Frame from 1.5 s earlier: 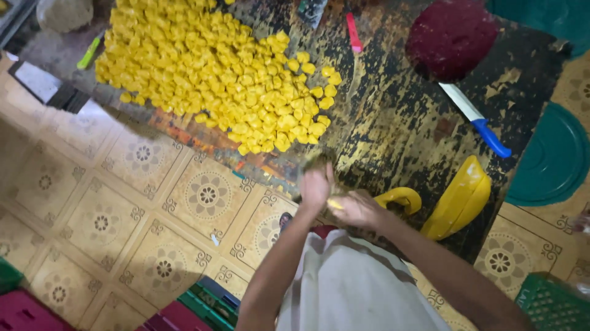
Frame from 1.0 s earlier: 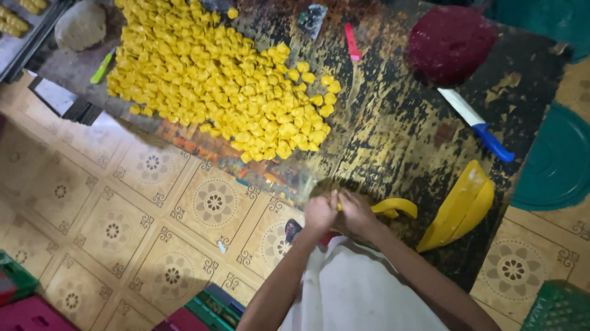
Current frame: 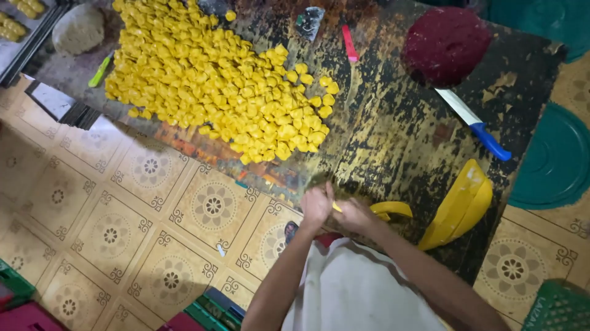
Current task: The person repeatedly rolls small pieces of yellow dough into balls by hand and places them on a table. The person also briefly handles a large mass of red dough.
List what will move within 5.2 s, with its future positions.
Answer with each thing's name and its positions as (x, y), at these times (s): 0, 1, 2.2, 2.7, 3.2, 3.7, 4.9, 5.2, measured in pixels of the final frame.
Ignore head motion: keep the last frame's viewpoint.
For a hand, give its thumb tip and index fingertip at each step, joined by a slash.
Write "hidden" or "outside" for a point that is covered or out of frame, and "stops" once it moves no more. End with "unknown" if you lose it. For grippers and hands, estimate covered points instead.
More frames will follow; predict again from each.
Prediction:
yellow dough rope: (378, 208) (380, 203) (371, 205) (345, 187) (330, 193) (342, 203) (329, 212) (342, 207)
left hand: (333, 180)/(329, 197) (328, 153)/(315, 149) (335, 184)/(329, 202) (337, 160)/(328, 157) (340, 202)/(331, 183) (341, 186)/(333, 204) (327, 159)/(320, 161) (345, 208)/(342, 212)
right hand: (329, 209)/(336, 211) (334, 201)/(335, 193) (342, 206)/(335, 190) (338, 194)/(341, 189) (333, 209)/(324, 182) (335, 209)/(340, 212) (334, 220)/(333, 210) (345, 197)/(338, 202)

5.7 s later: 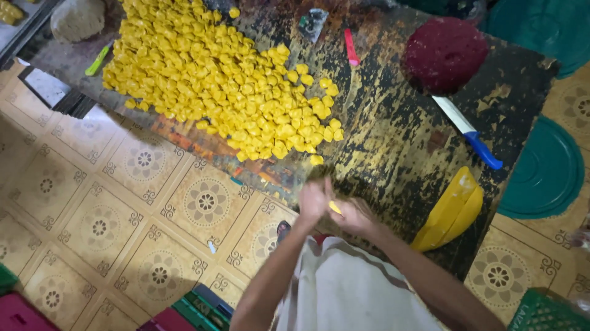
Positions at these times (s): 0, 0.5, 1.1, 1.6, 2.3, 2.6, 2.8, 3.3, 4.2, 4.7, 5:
yellow dough rope: (336, 208) (337, 209) (318, 212) (336, 210) (345, 210) (342, 205) (340, 199) (334, 187) hidden hidden hidden
long yellow dough strip: (445, 206) (445, 206) (445, 206) (445, 206) (445, 206) (445, 206) (445, 206) (445, 206) (446, 210) (429, 223) (345, 207)
short yellow dough strip: (463, 214) (463, 214) (463, 214) (463, 214) (463, 214) (463, 214) (463, 214) (463, 214) (463, 218) (459, 202) (454, 214)
left hand: (331, 178)/(327, 195) (340, 208)/(334, 217) (324, 154)/(313, 148) (335, 188)/(331, 208) (355, 212)/(348, 216) (350, 193)/(341, 209) (325, 181)/(315, 198) (325, 199)/(325, 193) (457, 191)/(451, 183) (420, 226)/(419, 219) (291, 194)/(291, 186)
right hand: (327, 219)/(335, 216) (335, 221)/(329, 200) (316, 216)/(316, 206) (328, 215)/(330, 207) (347, 221)/(345, 206) (353, 218)/(349, 210) (316, 206)/(324, 206) (318, 182)/(336, 176) (492, 211)/(496, 202) (462, 206)/(472, 190) (386, 221)/(407, 206)

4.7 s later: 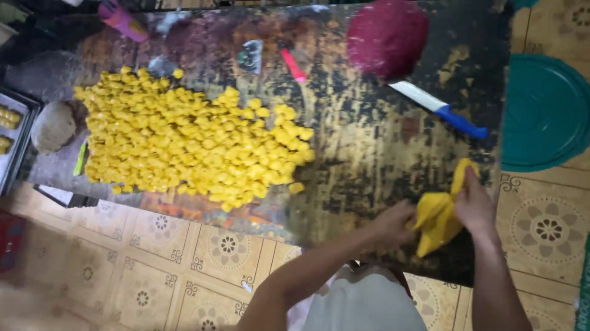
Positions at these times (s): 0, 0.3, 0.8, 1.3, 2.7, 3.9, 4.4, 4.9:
long yellow dough strip: (434, 217) (341, 226) (349, 228) (348, 220) (357, 216) (356, 215) (359, 212) (370, 211)
short yellow dough strip: (460, 184) (459, 198) stops
left hand: (420, 229)/(418, 220) (280, 234)/(279, 225) (312, 233)/(309, 218) (312, 240)/(305, 217) (293, 222)/(295, 240) (278, 192)/(276, 198) (306, 213)/(306, 232) (284, 198)/(271, 182)
right hand: (462, 190)/(469, 168) (384, 233)/(401, 210) (375, 250)/(374, 237) (317, 246)/(312, 221) (298, 245)/(305, 245) (295, 241)/(298, 235) (297, 243)/(294, 228) (300, 212)/(306, 202)

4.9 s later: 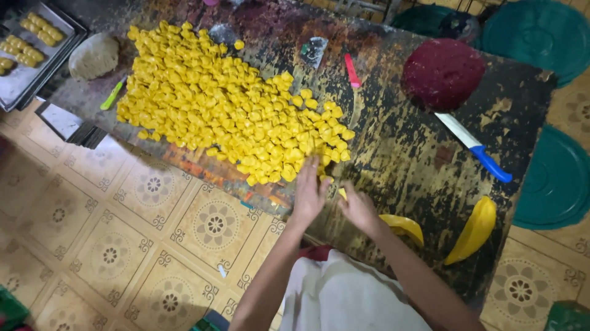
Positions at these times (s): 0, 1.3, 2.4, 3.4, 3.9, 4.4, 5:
long yellow dough strip: (392, 222) (388, 226) (391, 231) (388, 236) (357, 225) (349, 217) (339, 208)
left hand: (330, 184)/(320, 167) (342, 203)/(336, 220) (336, 175)/(327, 170) (349, 210)/(344, 210) (341, 179)/(331, 187) (339, 204)/(334, 220) (339, 203)/(335, 211)
right hand: (331, 204)/(337, 197) (339, 228)/(337, 222) (340, 221)/(343, 214) (349, 202)/(340, 206) (338, 223)/(346, 221) (338, 217)/(338, 219) (335, 215)/(333, 194)

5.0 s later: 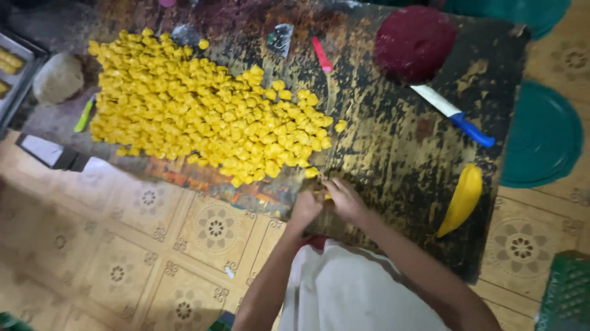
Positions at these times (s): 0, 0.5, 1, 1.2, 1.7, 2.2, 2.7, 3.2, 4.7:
long yellow dough strip: (328, 195) (320, 206) (359, 207) (327, 212) (334, 207) (335, 187) (335, 192) (334, 197) (329, 210)
left hand: (327, 191)/(325, 199) (311, 158)/(300, 154) (328, 192)/(326, 209) (317, 175)/(314, 187) (330, 193)/(328, 212) (315, 173)/(306, 159) (329, 193)/(326, 211) (319, 190)/(312, 179) (309, 178)/(314, 201)
right hand: (325, 203)/(320, 183) (318, 210)/(318, 202) (325, 208)/(325, 209) (322, 216)/(328, 215) (339, 213)/(328, 201) (323, 203)/(326, 183) (336, 213)/(336, 216) (330, 200)/(330, 186) (325, 217)/(329, 214)

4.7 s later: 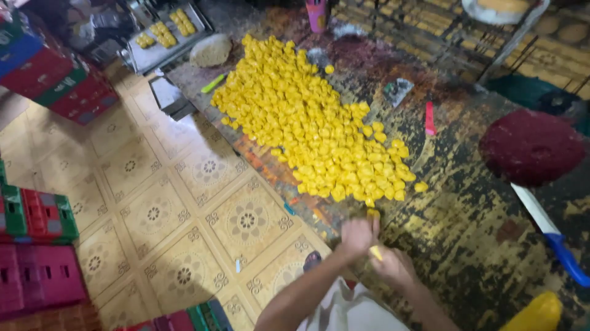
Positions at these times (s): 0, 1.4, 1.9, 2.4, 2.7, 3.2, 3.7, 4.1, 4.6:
long yellow dough strip: (376, 253) (395, 275) hidden hidden hidden hidden hidden hidden hidden
short yellow dough strip: (539, 314) (539, 314) outside (491, 300) (512, 273) (478, 284) (432, 278) (425, 285) (421, 280)
left hand: (374, 215)/(369, 237) (352, 233)/(356, 227) (465, 297)/(476, 281) (422, 295)/(436, 276) (484, 257)/(476, 227) (421, 285)/(430, 266) (382, 284)/(403, 261) (371, 248)/(376, 240) (372, 230)/(360, 246)
right hand: (370, 258)/(373, 257) (393, 274)/(397, 274) (519, 330)/(533, 330) (486, 303)/(480, 289) (481, 256)/(498, 241) (449, 284)/(459, 269) (420, 288)/(439, 271) (389, 268)/(388, 264) (367, 253)/(365, 251)

